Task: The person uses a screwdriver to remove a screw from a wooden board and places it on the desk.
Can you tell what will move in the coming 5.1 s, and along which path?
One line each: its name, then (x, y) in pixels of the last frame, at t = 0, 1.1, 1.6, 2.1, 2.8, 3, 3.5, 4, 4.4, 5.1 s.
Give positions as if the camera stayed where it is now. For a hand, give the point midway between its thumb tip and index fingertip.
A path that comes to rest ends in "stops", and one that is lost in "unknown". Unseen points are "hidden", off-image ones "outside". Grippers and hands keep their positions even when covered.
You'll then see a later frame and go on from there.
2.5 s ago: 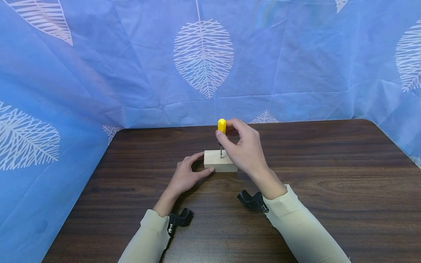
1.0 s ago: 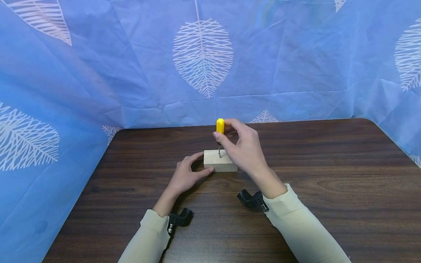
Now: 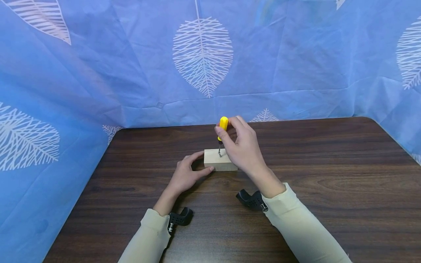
yellow-handled screwdriver: (222, 134) (220, 133) (218, 133) (257, 141) (310, 179) stops
small metal screw: (220, 155) (219, 155) (218, 155) (218, 154) (218, 154) (218, 154) (218, 154) (218, 154) (218, 154) (240, 151)
right hand: (222, 129) (221, 126) (222, 128) (261, 133) (313, 170) (312, 170) (302, 161) (229, 153) (223, 154) (246, 153)

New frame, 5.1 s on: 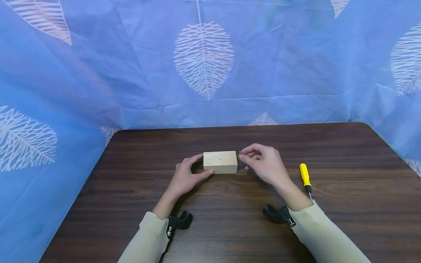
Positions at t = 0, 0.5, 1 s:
small metal screw: (239, 154) (261, 164) (259, 176)
right hand: (245, 156) (266, 167) (266, 176)

